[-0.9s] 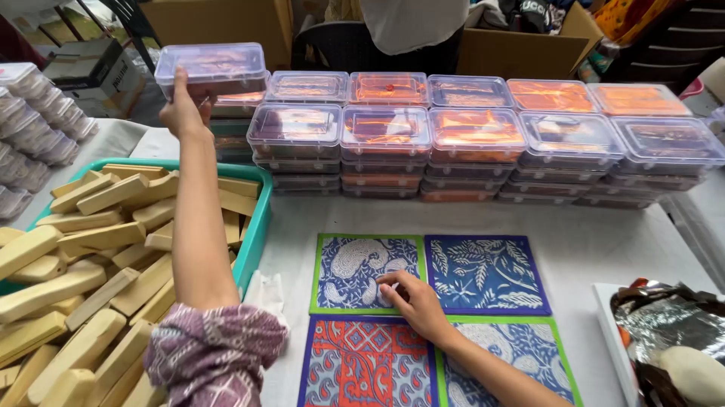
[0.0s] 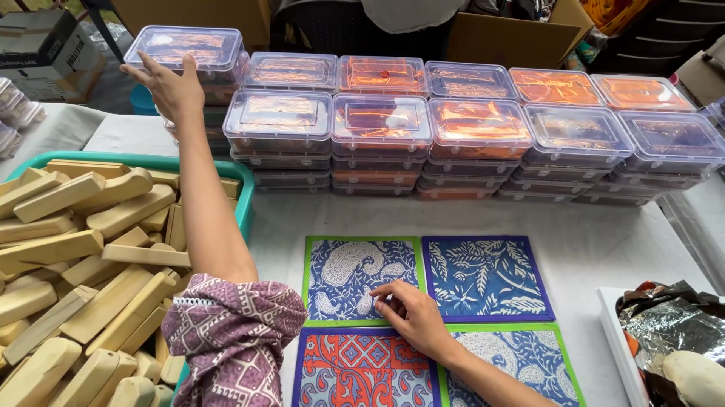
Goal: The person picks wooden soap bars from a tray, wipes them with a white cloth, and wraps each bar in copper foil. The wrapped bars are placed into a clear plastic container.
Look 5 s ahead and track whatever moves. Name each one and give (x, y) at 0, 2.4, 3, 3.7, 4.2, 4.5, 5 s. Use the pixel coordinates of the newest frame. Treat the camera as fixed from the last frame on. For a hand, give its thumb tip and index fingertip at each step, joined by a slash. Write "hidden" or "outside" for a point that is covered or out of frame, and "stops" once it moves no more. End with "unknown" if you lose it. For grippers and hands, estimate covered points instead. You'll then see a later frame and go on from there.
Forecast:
clear plastic container with wrapped bars: (187, 54) (180, 77) stops
wooden soap bar: (145, 256) (145, 256) (145, 256) (145, 256) (163, 260) (155, 260) (248, 307)
right hand: (378, 305)/(374, 293) (391, 295)/(409, 257) (387, 294)/(405, 255) (404, 291)/(409, 250) (410, 289)/(423, 265) (430, 268)/(439, 252) (451, 267)/(466, 246)

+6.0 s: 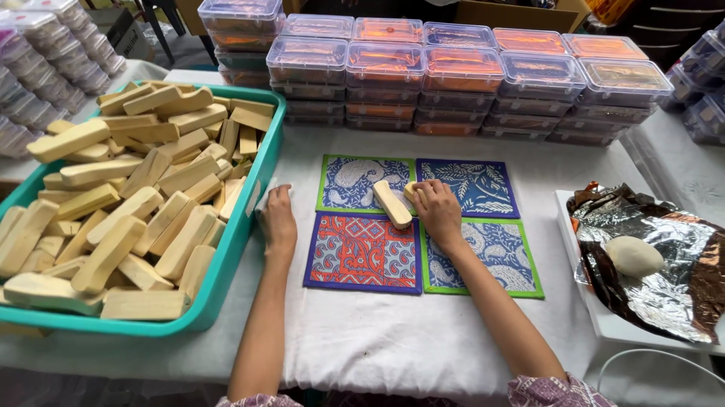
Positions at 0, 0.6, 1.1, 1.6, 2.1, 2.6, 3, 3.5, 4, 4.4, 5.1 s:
wooden soap bar: (412, 193) (417, 217) (417, 217) hidden hidden hidden (412, 187) (427, 199) (436, 199) (411, 168) (436, 200)
white cloth: (265, 203) (414, 212) (436, 169) (424, 212) (411, 182) (426, 182) (428, 195) (445, 184) (442, 182) (416, 189) (440, 179)
left hand: (287, 201)/(287, 185) (409, 208)/(398, 186) (405, 200)/(388, 170) (390, 193)/(376, 171) (409, 185)/(403, 174) (424, 220)/(414, 190) (421, 212)/(410, 175) (432, 220)/(420, 199) (432, 228)/(413, 178) (423, 212)/(386, 165) (444, 234)/(435, 213)
right hand: (413, 194)/(417, 187) (425, 200)/(433, 194) (458, 147)/(458, 146) (438, 198)/(458, 165) (419, 188)/(427, 167) (431, 185)/(438, 169) (433, 184)/(429, 192) (453, 177)/(442, 180) (451, 176)/(442, 175) (423, 187)/(419, 178) (461, 174)/(445, 173)

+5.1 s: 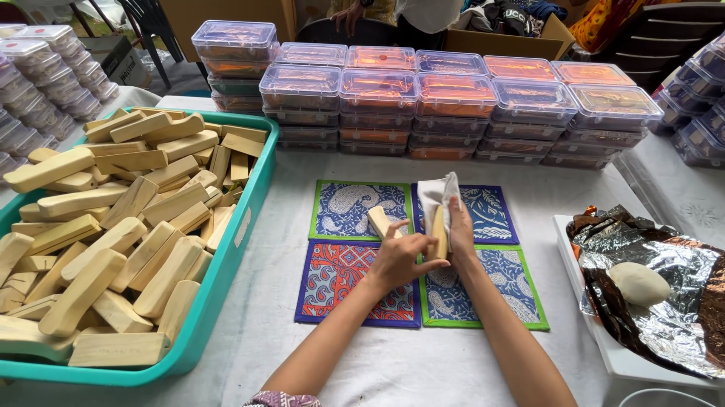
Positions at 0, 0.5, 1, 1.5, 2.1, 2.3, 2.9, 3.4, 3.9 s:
wooden soap bar: (438, 232) (406, 203) (419, 218) hidden hidden hidden (406, 217) stops
wooden soap bar: (383, 224) (390, 230) (395, 235) (402, 215) (414, 195) (384, 203) (433, 215) (422, 208) (443, 226)
white cloth: (437, 205) (412, 212) (430, 199) (412, 206) (411, 215) (409, 225) (432, 205) (443, 202) (437, 195)
left hand: (443, 261)/(433, 238) (422, 231)/(388, 188) (401, 222)/(386, 199) (411, 226)/(395, 201) (420, 235)/(389, 195) (417, 229)/(363, 184) (434, 250)/(423, 211) (413, 222)/(393, 190) (443, 268)/(424, 251)
right hand: (458, 198)/(441, 197) (421, 205)/(410, 200) (436, 206)/(440, 209) (432, 203)/(417, 200) (421, 204)/(423, 192) (408, 210)/(402, 203) (446, 195)/(436, 196) (452, 193)/(443, 194) (460, 190)/(440, 191)

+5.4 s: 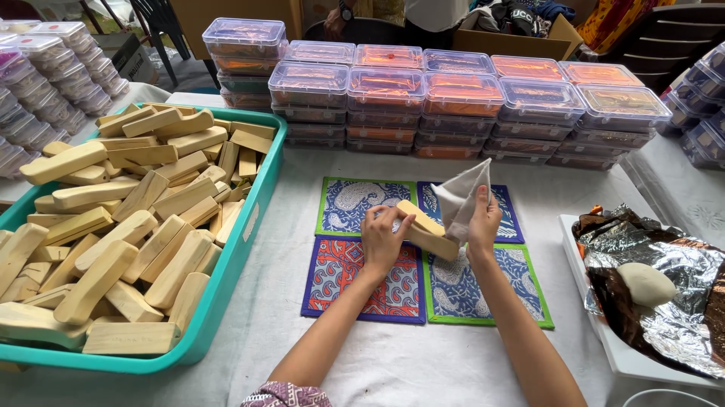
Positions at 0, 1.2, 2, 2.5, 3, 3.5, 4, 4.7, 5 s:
wooden soap bar: (420, 217) (420, 217) (407, 209) (407, 208) (419, 223) (440, 222) (439, 213) (414, 210) (447, 228)
wooden soap bar: (429, 240) (421, 253) stops
white cloth: (462, 199) (439, 235) (423, 219) (437, 218) (446, 203) (443, 196) (441, 194) (444, 210) (468, 201)
left hand: (414, 216)/(402, 214) (407, 211)/(387, 189) (406, 217)/(399, 206) (414, 217)/(402, 189) (427, 226)/(419, 216) (443, 251)/(439, 226) (440, 249)/(444, 220) (418, 220)/(404, 192) (435, 242)/(434, 222)
right hand: (482, 188)/(468, 189) (450, 227)/(449, 198) (427, 222)/(427, 202) (446, 198)/(443, 206) (464, 190)/(451, 194) (468, 190)/(450, 190) (464, 191)/(451, 185) (452, 195)/(444, 197) (491, 195)/(478, 196)

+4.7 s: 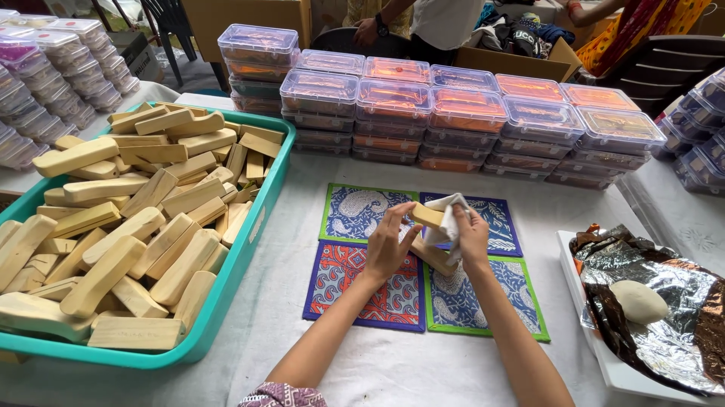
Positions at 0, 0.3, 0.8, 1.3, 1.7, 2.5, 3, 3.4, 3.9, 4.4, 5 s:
wooden soap bar: (429, 217) (459, 237) (455, 235) (430, 215) (436, 231) (435, 227) (461, 223) (477, 234) (469, 226) (449, 222) (448, 224)
wooden soap bar: (433, 256) (433, 256) (433, 256) (433, 256) (433, 256) (433, 256) (451, 270) (432, 243) (432, 231) (447, 234) (446, 235)
white cloth: (450, 220) (473, 212) (453, 209) (438, 223) (450, 205) (318, 211) (310, 221) stops
left hand: (424, 229)/(412, 201) (440, 251)/(440, 231) (446, 263)/(446, 256) (435, 254)/(431, 228) (439, 252)/(429, 221) (331, 226)/(321, 210) (434, 252)/(410, 229) (420, 232)/(406, 218) (423, 235)/(398, 209) (417, 239)/(422, 215) (437, 254)/(427, 216)
right hand: (457, 206)/(449, 208) (495, 207)/(482, 208) (476, 208)/(460, 206) (443, 213)/(440, 209) (464, 202)/(457, 193) (439, 240)/(445, 224) (473, 225)/(483, 215) (488, 226)/(516, 213) (458, 231)/(471, 219) (442, 239)/(448, 223) (441, 241)/(448, 224)

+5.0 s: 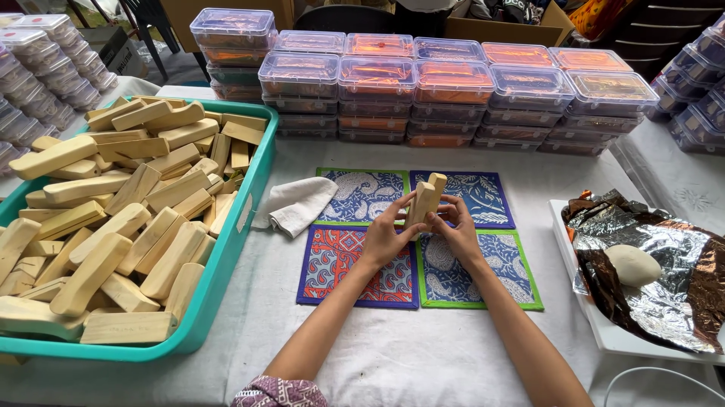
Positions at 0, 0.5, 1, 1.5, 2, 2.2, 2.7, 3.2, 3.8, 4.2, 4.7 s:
wooden soap bar: (435, 198) (426, 206) (424, 205) (415, 218) (414, 222) (416, 221) stops
left hand: (425, 228)/(414, 191) (421, 221)/(406, 192) (420, 221)/(398, 191) (405, 224)/(390, 196) (398, 232)/(397, 204) (399, 230)/(399, 202) (400, 226)/(399, 200) (397, 222)/(399, 197) (398, 226)/(398, 201) stops
right hand: (430, 215)/(436, 198) (424, 222)/(430, 200) (427, 223)/(429, 200) (434, 222)/(442, 190) (430, 224)/(428, 201) (433, 225)/(429, 201) (435, 226)/(433, 202) (438, 223)/(436, 201) (435, 230)/(435, 202) (435, 229)/(433, 205) (599, 155)/(613, 141)

